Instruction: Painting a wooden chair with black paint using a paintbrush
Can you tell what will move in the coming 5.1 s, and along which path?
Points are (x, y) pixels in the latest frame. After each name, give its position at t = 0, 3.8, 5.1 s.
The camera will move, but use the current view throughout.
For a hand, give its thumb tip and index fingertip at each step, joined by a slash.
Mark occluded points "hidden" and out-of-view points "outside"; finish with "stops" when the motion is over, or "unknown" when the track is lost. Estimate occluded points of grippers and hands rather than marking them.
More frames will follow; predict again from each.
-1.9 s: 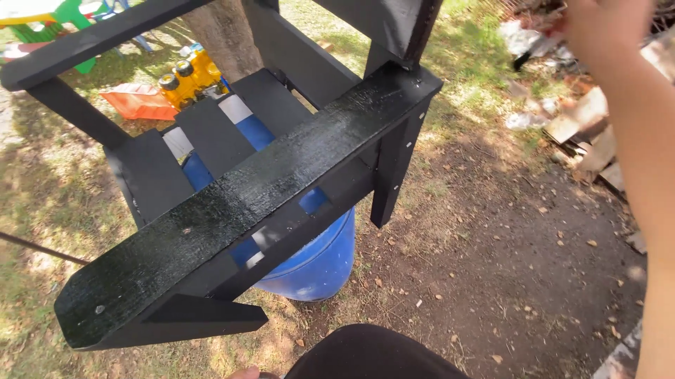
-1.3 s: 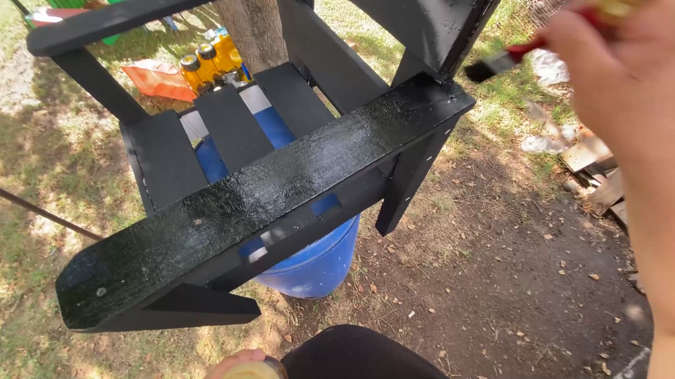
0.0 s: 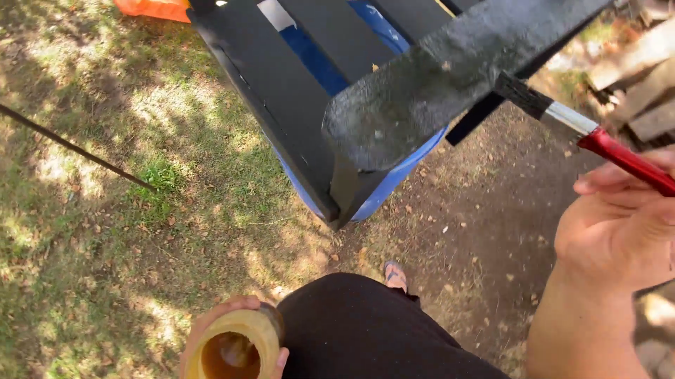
red-handled paintbrush: (601, 142) hidden (630, 198)
jar of amber varnish: (236, 345) (589, 168) (591, 173)
left hand: (287, 348)/(241, 302) (601, 177)/(564, 136) (593, 169)/(568, 139)

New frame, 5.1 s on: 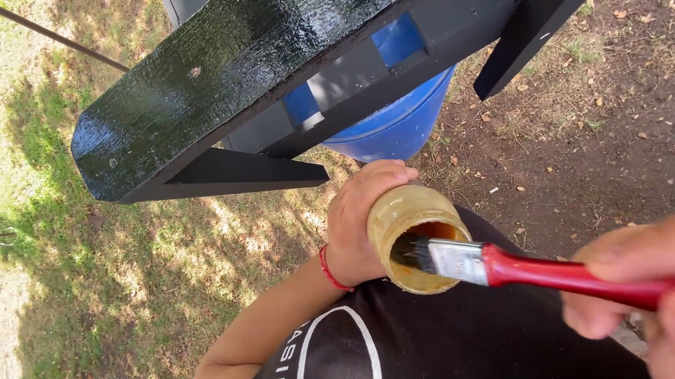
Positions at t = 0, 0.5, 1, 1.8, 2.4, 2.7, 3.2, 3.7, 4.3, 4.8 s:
red-handled paintbrush: (522, 271) (516, 252) (509, 230) outside outside outside outside outside outside outside
jar of amber varnish: (418, 237) (408, 231) (408, 219) (399, 205) (379, 205) (385, 206) (380, 214) (372, 219) (367, 220) (362, 217)
left hand: (432, 231)/(409, 180) (415, 217)/(400, 177) (424, 214)/(397, 167) (437, 213)/(406, 159) (421, 208)/(384, 161) (425, 211)/(388, 161) (419, 218)/(380, 172) (411, 224)/(369, 176) (405, 227)/(366, 183) (403, 222)/(358, 182)

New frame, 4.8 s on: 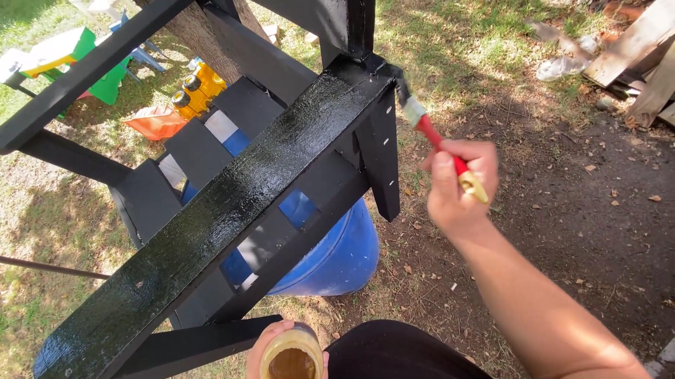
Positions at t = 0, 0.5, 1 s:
red-handled paintbrush: (431, 134) (412, 151) (428, 150)
left hand: (329, 349)/(283, 324) (323, 354)/(274, 330) (320, 363)/(270, 333)
right hand: (444, 154)/(447, 149) (419, 171)/(422, 168) (442, 169)/(438, 147)

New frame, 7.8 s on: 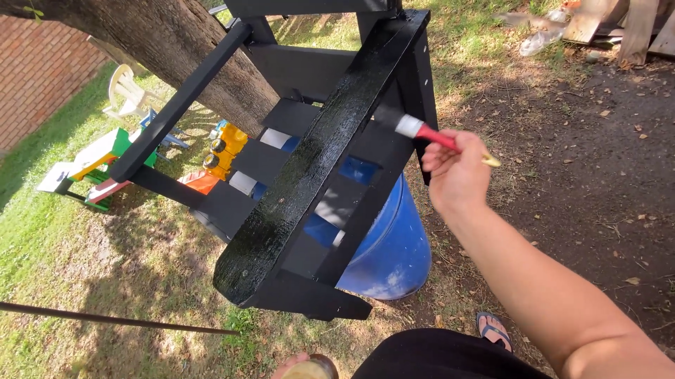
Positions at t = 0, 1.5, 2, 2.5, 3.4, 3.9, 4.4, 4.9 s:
red-handled paintbrush: (433, 136) (405, 168) (454, 52) (475, 57) (382, 198) (403, 192) (397, 196) (396, 205)
jar of amber varnish: hidden hidden hidden (348, 359) outside outside outside outside
right hand: (457, 133)/(444, 129) (425, 163)/(406, 165) (468, 56)/(456, 53) (491, 60)/(477, 75) (404, 198)/(390, 195) (426, 191)/(414, 188) (413, 194)/(404, 192) (418, 201)/(405, 205)

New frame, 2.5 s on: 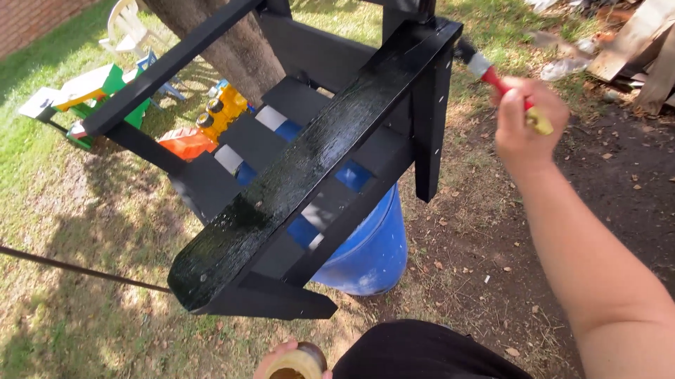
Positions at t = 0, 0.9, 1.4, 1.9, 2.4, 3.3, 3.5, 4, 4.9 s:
red-handled paintbrush: (498, 83) (367, 212) (389, 211) (382, 213) (379, 224) (422, 199) (395, 194) (373, 220) (369, 206)
jar of amber varnish: (298, 364) outside outside outside outside (252, 376) (255, 377) (260, 374) outside
left hand: (331, 369)/(296, 341) outside/(243, 364) outside/(247, 357) outside/(236, 359) outside/(237, 356) outside/(251, 353) outside/(250, 355) outside/(264, 357) outside/(234, 373)
right hand: (514, 90)/(495, 102) (389, 217)/(375, 210) (413, 215)/(402, 210) (399, 215)/(390, 211) (402, 224)/(388, 227) (447, 208)/(434, 201) (414, 199)/(403, 192) (396, 220)/(383, 221) (393, 209)/(379, 204)

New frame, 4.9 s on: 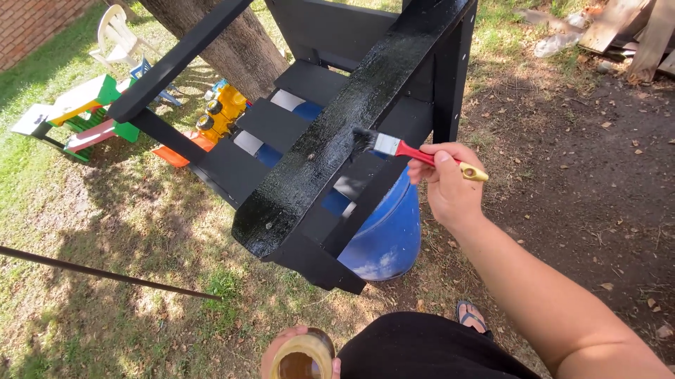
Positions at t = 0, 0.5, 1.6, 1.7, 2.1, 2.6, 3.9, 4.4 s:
red-handled paintbrush: (413, 154) (449, 128) (444, 163) (411, 169) (445, 155) (423, 167) (410, 150) (373, 197)
right hand: (438, 154)/(423, 150) (468, 134)/(456, 128) (467, 178)/(458, 168) (432, 180)/(418, 183) (464, 167)/(456, 157) (446, 175)/(438, 173) (426, 154)/(413, 150) (385, 217)/(375, 206)

